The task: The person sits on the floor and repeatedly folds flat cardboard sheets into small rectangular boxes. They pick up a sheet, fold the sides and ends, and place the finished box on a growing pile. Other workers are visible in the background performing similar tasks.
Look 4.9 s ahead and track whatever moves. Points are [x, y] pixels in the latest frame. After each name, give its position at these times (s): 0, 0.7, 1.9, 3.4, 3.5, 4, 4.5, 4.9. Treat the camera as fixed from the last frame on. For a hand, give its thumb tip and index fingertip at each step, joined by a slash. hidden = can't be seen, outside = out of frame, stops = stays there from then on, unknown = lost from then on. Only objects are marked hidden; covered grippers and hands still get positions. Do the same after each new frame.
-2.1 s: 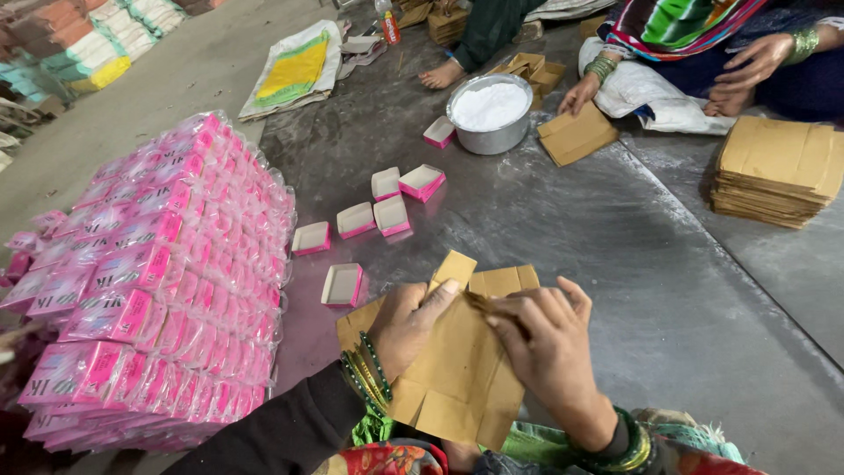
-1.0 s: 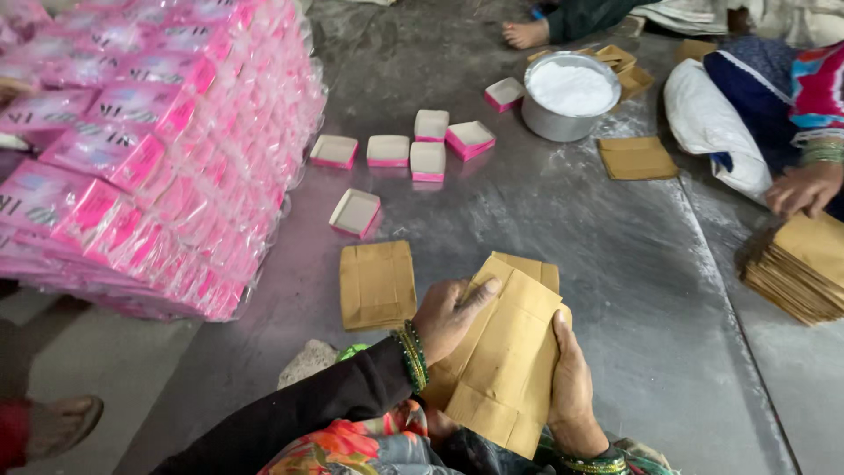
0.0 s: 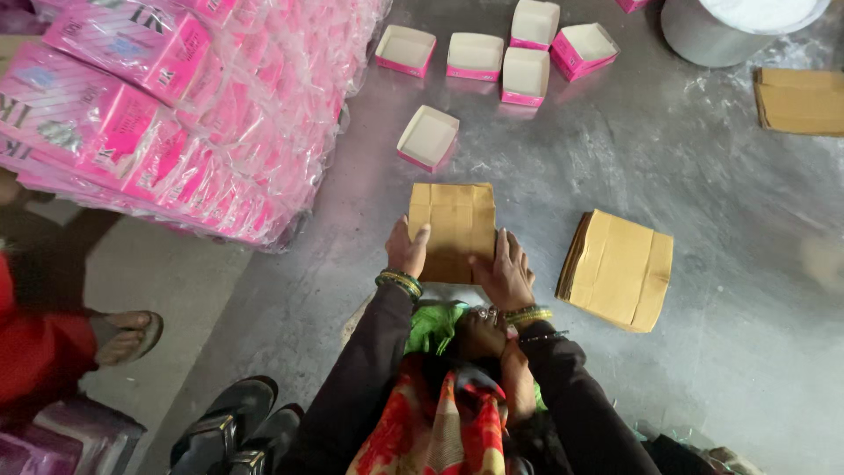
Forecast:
bunch of brown cardboard sheets: [452, 232] [475, 234] stops
bunch of brown cardboard sheets: [620, 270] [620, 270] [624, 258] [637, 292] [633, 297] outside outside outside
left hand: [432, 217]/[402, 202] [428, 216]/[397, 199] [563, 265]/[540, 233] [577, 275]/[567, 260] [582, 280]/[576, 270] [680, 283]/[661, 264] outside outside/[831, 272]
right hand: [468, 261]/[506, 227] [526, 271]/[563, 244] [635, 291]/[640, 286] [619, 299]/[631, 285] [619, 299]/[627, 282] [723, 307]/[706, 278] [760, 353]/outside [779, 366]/outside

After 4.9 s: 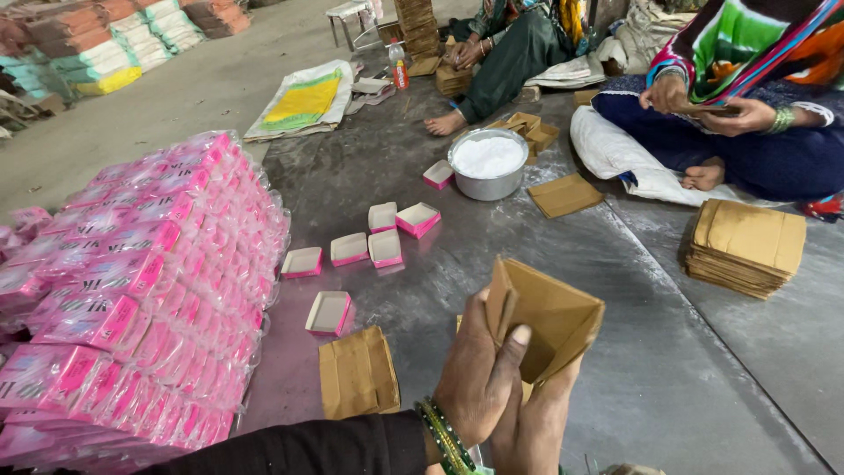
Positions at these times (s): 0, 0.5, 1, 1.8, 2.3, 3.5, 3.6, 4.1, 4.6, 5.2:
bunch of brown cardboard sheets: [543, 323] [551, 347] [517, 348] [498, 356] [523, 388] [466, 378] [461, 370] [524, 265] [466, 295] [475, 369]
left hand: [521, 326]/[507, 291] [507, 325]/[511, 316] [488, 304]/[483, 322] [483, 307]/[472, 337] [499, 327]/[505, 314] [473, 309]/[457, 332] [472, 309]/[460, 323] [480, 306]/[448, 254] [434, 284]/[427, 260] [470, 314]/[471, 291]
right hand: [518, 358]/[565, 321] [594, 324]/[605, 287] [583, 341]/[570, 307] [570, 337]/[572, 322] [576, 335]/[560, 316] [504, 358]/[514, 357] [506, 348]/[516, 348] [555, 317]/[559, 305] [587, 310]/[575, 292] [529, 324]/[508, 309]

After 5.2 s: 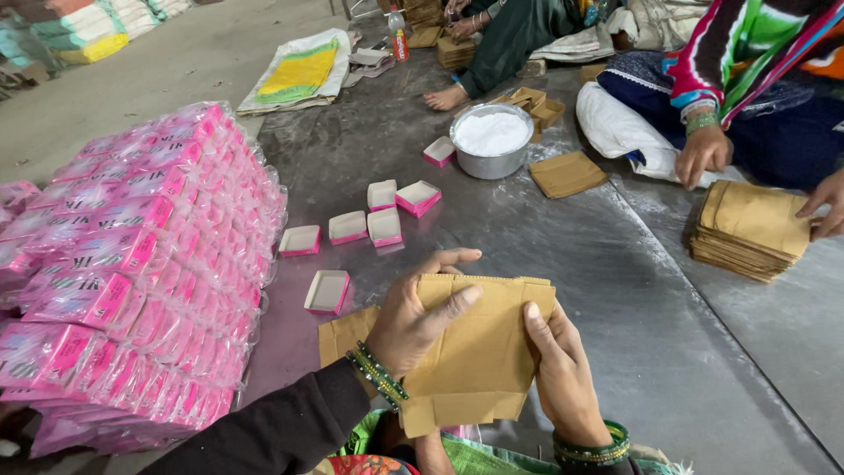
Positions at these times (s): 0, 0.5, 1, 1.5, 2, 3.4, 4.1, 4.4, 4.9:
bunch of brown cardboard sheets: [477, 351] [479, 364] [472, 341] [458, 350] [487, 366] [466, 328] [400, 376] [348, 343] [353, 339]
left hand: [475, 296]/[475, 272] [484, 318]/[473, 302] [464, 296]/[470, 302] [467, 293]/[471, 305] [479, 313]/[485, 293] [451, 272]/[449, 288] [405, 353]/[401, 356] [363, 341]/[333, 332] [379, 375]/[364, 344]
right hand: [533, 306]/[511, 290] [556, 307]/[539, 288] [542, 317]/[538, 292] [536, 322]/[537, 310] [551, 313]/[538, 307] [579, 295]/[582, 267] [459, 362]/[464, 344] [411, 342]/[408, 316] [391, 373]/[397, 334]

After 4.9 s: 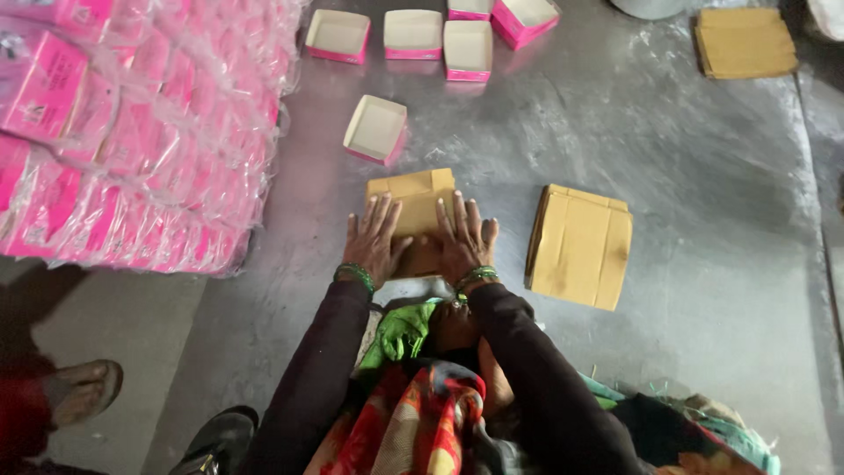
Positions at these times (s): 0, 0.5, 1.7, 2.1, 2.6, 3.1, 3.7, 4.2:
bunch of brown cardboard sheets: [582, 247] [582, 247] [561, 241] [576, 277] [800, 289] outside outside outside
left hand: [408, 239]/[396, 200] [442, 231]/[439, 200] [527, 263]/[510, 237] [524, 266]/[523, 245] [696, 274]/[677, 241] [772, 283]/[752, 254] [781, 327]/[792, 280] [727, 305]/[720, 258]
right hand: [423, 240]/[439, 200] [558, 292]/[578, 259] [581, 278]/[588, 270] [576, 281]/[588, 253] [702, 264]/[680, 235] outside outside [738, 363]/outside

